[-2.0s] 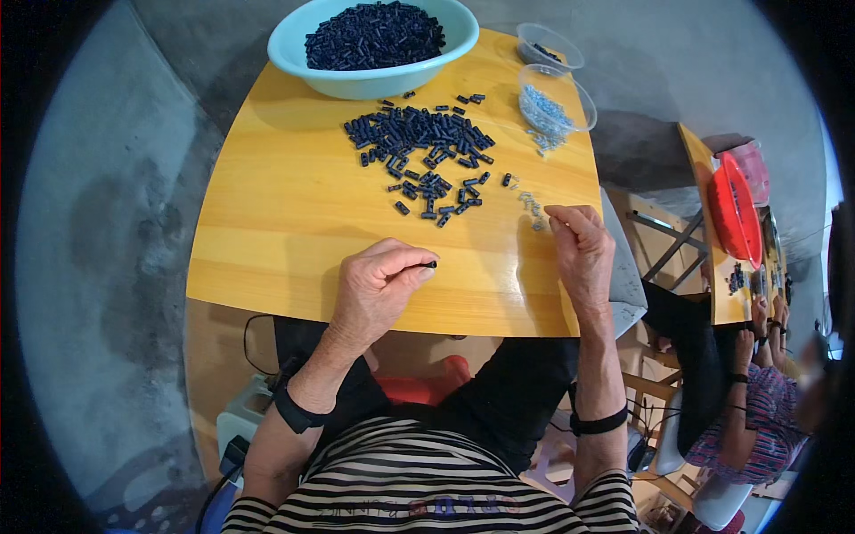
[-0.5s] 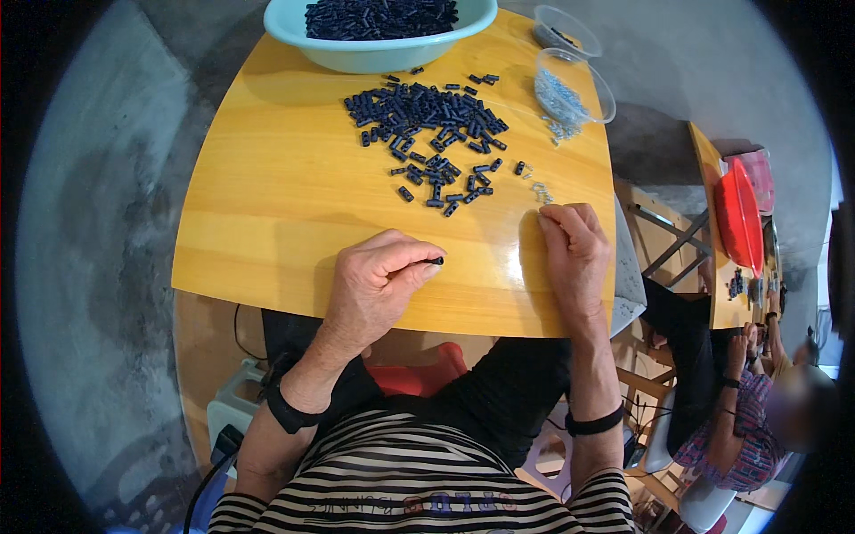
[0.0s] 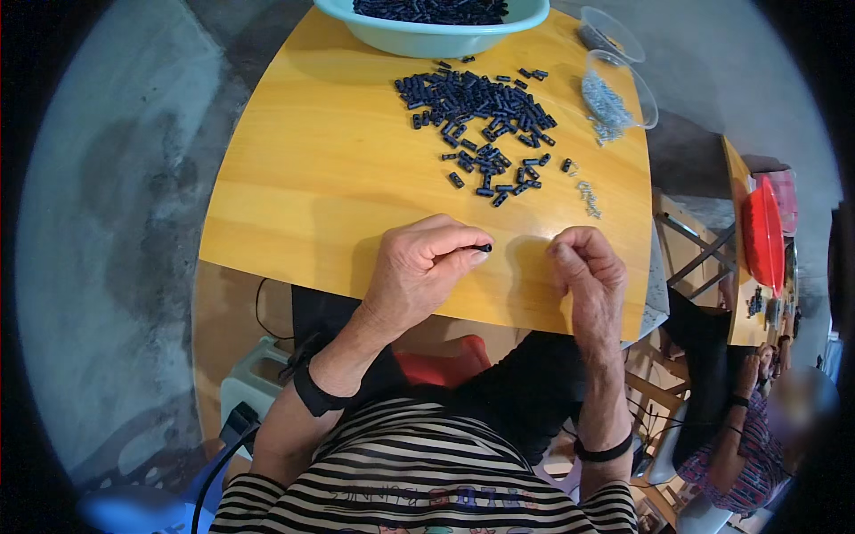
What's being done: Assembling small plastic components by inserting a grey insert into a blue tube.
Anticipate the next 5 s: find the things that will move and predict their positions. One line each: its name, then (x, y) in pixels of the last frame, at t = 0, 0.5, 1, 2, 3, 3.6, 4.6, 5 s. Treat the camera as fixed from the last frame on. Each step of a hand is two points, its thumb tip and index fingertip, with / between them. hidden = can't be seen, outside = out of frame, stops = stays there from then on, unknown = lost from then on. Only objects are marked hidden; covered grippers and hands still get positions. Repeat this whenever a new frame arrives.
dark blue plastic tube: (484, 248) (488, 248) (491, 262) (488, 266) stops
small grey spring insert: (550, 242) (520, 248) (501, 257) hidden hidden hidden hidden hidden
left hand: (475, 256)/(483, 245) (479, 258)/(484, 243) (487, 276)/(489, 261) (483, 274)/(488, 266) stops
right hand: (561, 248)/(556, 242) (528, 246)/(517, 241) (513, 254)/(506, 249) (497, 269)/(500, 262) (503, 263)/(505, 261) (503, 270)/(499, 262) (499, 268)/(494, 256) (494, 269)/(490, 262)

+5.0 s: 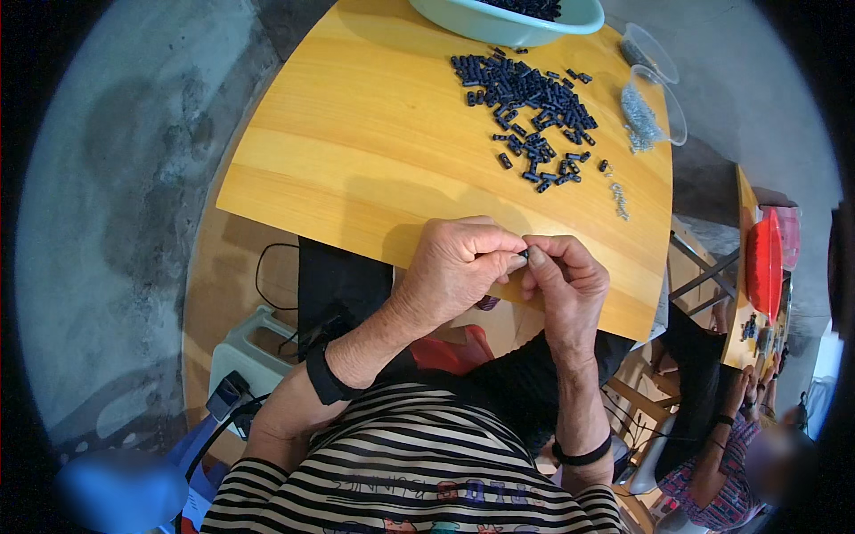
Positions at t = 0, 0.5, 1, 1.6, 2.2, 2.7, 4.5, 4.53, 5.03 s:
dark blue plastic tube: (524, 254) (521, 253) (524, 257) (520, 252) (543, 258) (548, 263) (544, 263) stops
dark blue plastic plunger piece: (500, 138) (500, 138) (498, 137) (531, 192) (563, 253) (563, 261) (555, 263) stops
left hand: (517, 257)/(523, 252) (514, 260)/(517, 252) (519, 262)/(519, 253) (518, 260)/(517, 251) (538, 266)/(539, 258) (541, 272)/(542, 264) stops
right hand: (529, 252)/(525, 245) (530, 253)/(528, 246) (513, 142)/(513, 135) (528, 153)/(523, 148) (579, 247)/(568, 241) (570, 263)/(567, 252) (567, 253)/(559, 248) (565, 253)/(557, 249) (556, 250)/(552, 259)

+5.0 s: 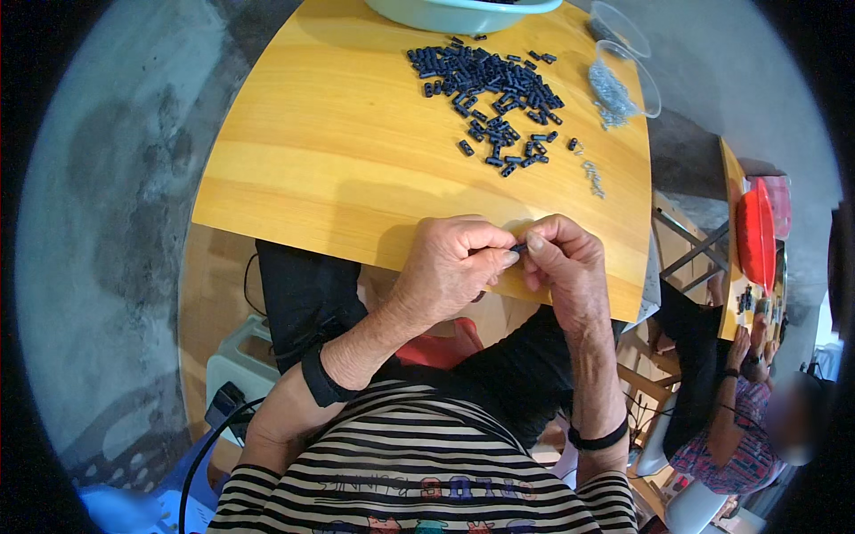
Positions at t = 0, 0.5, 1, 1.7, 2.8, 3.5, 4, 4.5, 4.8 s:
left hand: (510, 257)/(510, 253) (507, 259)/(505, 255) (503, 275)/(503, 265) (506, 274)/(508, 266) (521, 266)/(522, 258) (517, 252)/(515, 239) (509, 243)/(507, 232) (510, 241)/(510, 233) (515, 242)/(512, 232)
right hand: (529, 235)/(526, 244) (539, 236)/(525, 237) (522, 252)/(518, 252) (521, 252)/(513, 247) (538, 234)/(531, 234) (532, 237)/(533, 234) (522, 232)/(529, 233) (517, 236)/(530, 241) (548, 215)/(551, 219)

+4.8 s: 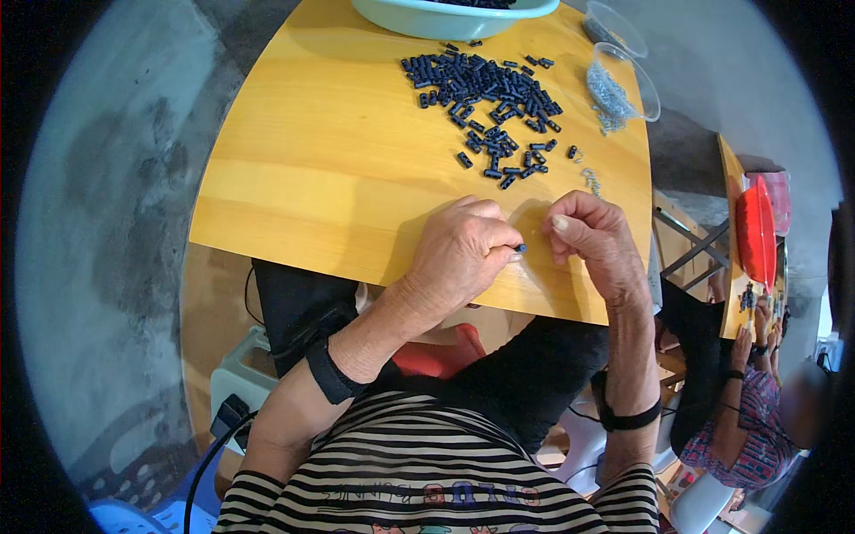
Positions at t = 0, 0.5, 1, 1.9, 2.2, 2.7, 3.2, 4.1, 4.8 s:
right hand: (547, 226)/(550, 230) (602, 162)/(573, 164) (525, 157)/(483, 167) (504, 173)/(478, 183) (484, 199)/(465, 193) (472, 212)/(458, 198) (465, 201)/(456, 192) (571, 120)/(510, 133) (483, 160)/(477, 164)

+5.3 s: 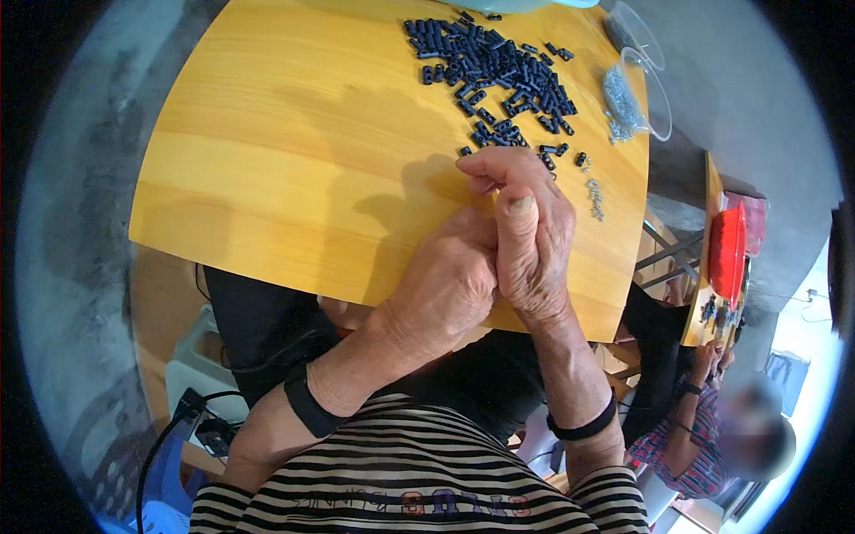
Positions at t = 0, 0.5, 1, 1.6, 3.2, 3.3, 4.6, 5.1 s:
left hand: (512, 271)/(525, 246) (506, 266)/(519, 247) (502, 268)/(506, 231) (508, 274)/(499, 259) (457, 157)/(468, 142) (453, 158)/(463, 144) (452, 152)/(458, 137) (454, 163)/(464, 150)
right hand: (517, 184)/(475, 169) (523, 204)/(461, 179) (503, 195)/(452, 172) (520, 289)/(533, 254) (620, 286)/(633, 268) (618, 283)/(631, 265) (597, 239)/(605, 224) (593, 213)/(595, 215)

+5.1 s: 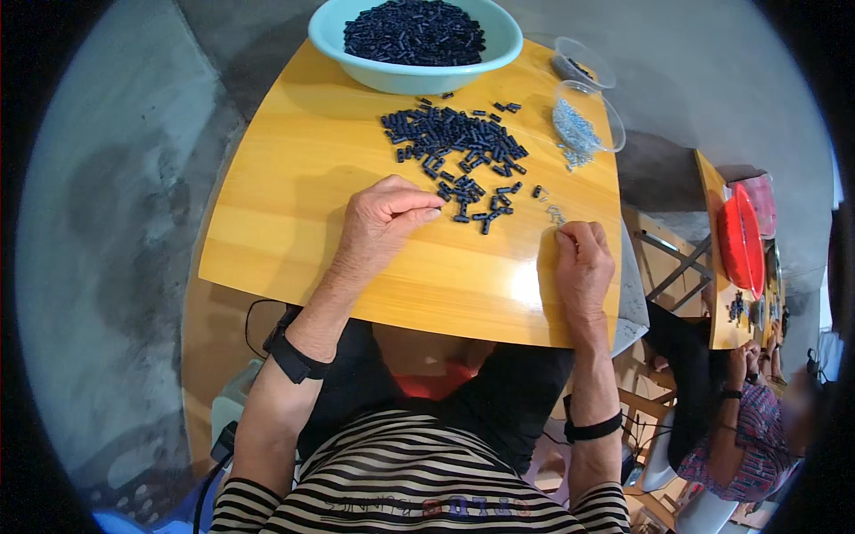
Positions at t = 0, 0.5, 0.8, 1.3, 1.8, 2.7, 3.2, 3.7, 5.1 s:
dark blue plastic tube: (438, 208) (434, 207) (433, 211) (458, 237) (583, 366) (505, 312) (459, 285) (432, 277) (413, 299)
left hand: (431, 216)/(436, 205) (429, 213)/(433, 206) (428, 216)/(432, 208) (450, 246)/(459, 241) (572, 369)/(580, 367) (496, 314)/(510, 305) (445, 292)/(465, 276) (420, 284)/(441, 264) (399, 314)/(422, 281)
right hand: (565, 235)/(567, 236) (540, 261)/(543, 258) (535, 258)/(536, 254) (537, 258)/(537, 256) (546, 291)/(549, 286) (543, 279)/(546, 273) (545, 276)/(549, 274) (545, 274)/(548, 272) (541, 270)/(544, 267)

